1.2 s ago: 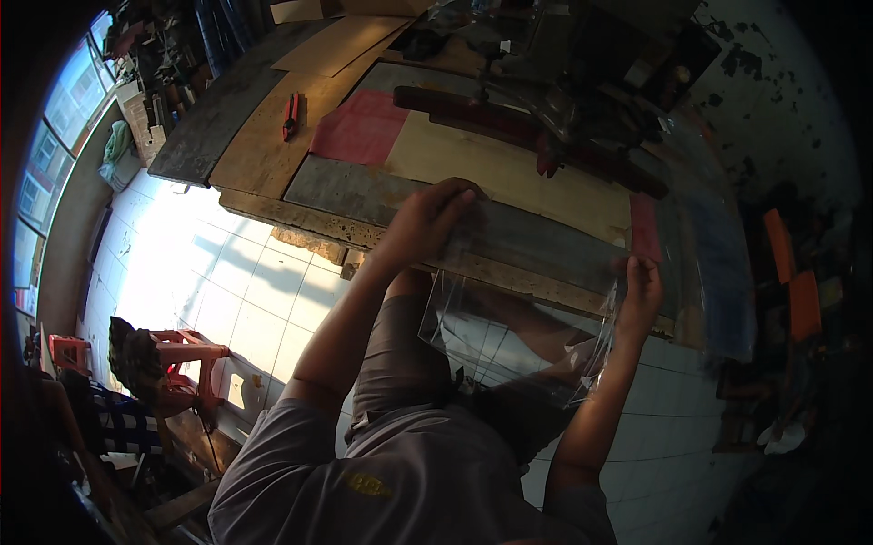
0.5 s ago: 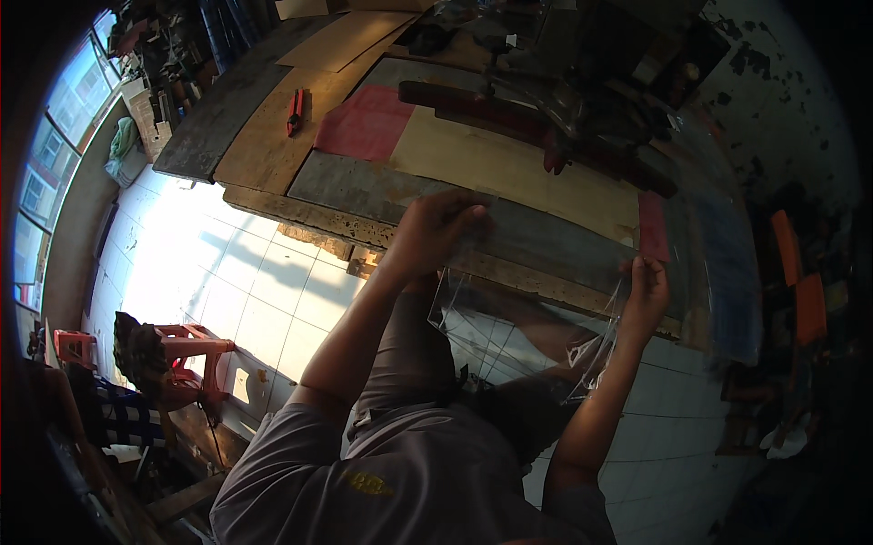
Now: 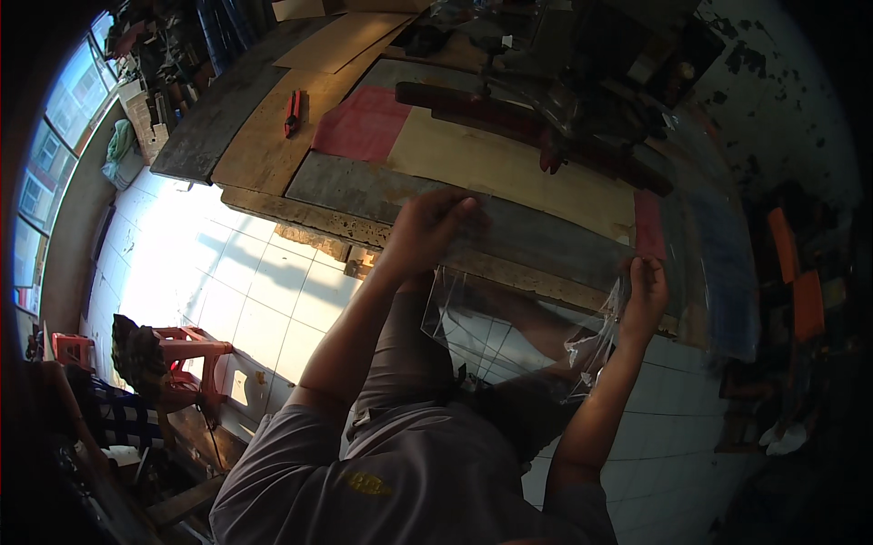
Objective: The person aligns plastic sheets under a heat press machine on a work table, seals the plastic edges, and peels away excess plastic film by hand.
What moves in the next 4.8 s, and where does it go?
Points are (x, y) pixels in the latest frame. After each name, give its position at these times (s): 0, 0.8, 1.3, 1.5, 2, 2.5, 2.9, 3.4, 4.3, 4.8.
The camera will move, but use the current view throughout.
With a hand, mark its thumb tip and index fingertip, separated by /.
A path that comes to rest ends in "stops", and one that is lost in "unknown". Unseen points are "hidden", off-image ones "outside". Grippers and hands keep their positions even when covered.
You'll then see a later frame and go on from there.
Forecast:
clear plastic sheet pouch: (528, 301) (534, 280) (511, 295) (514, 290) (521, 298) (542, 290) (528, 266) (520, 248) (526, 240) (527, 237)
left hand: (469, 204)/(473, 206) (444, 166)/(454, 166) (420, 237)/(425, 229) (419, 244)/(427, 239) (426, 240)/(435, 235) (457, 218)/(458, 216) (457, 164)/(450, 165) (456, 164)/(451, 157) (465, 179)/(457, 172) (465, 178)/(460, 157)
right hand: (640, 259)/(637, 256) (660, 258)/(653, 253) (611, 298)/(609, 289) (606, 303)/(607, 293) (637, 303)/(635, 293) (672, 291)/(662, 287) (626, 224)/(627, 225) (601, 204)/(606, 205) (604, 213)/(608, 201) (606, 213)/(610, 200)

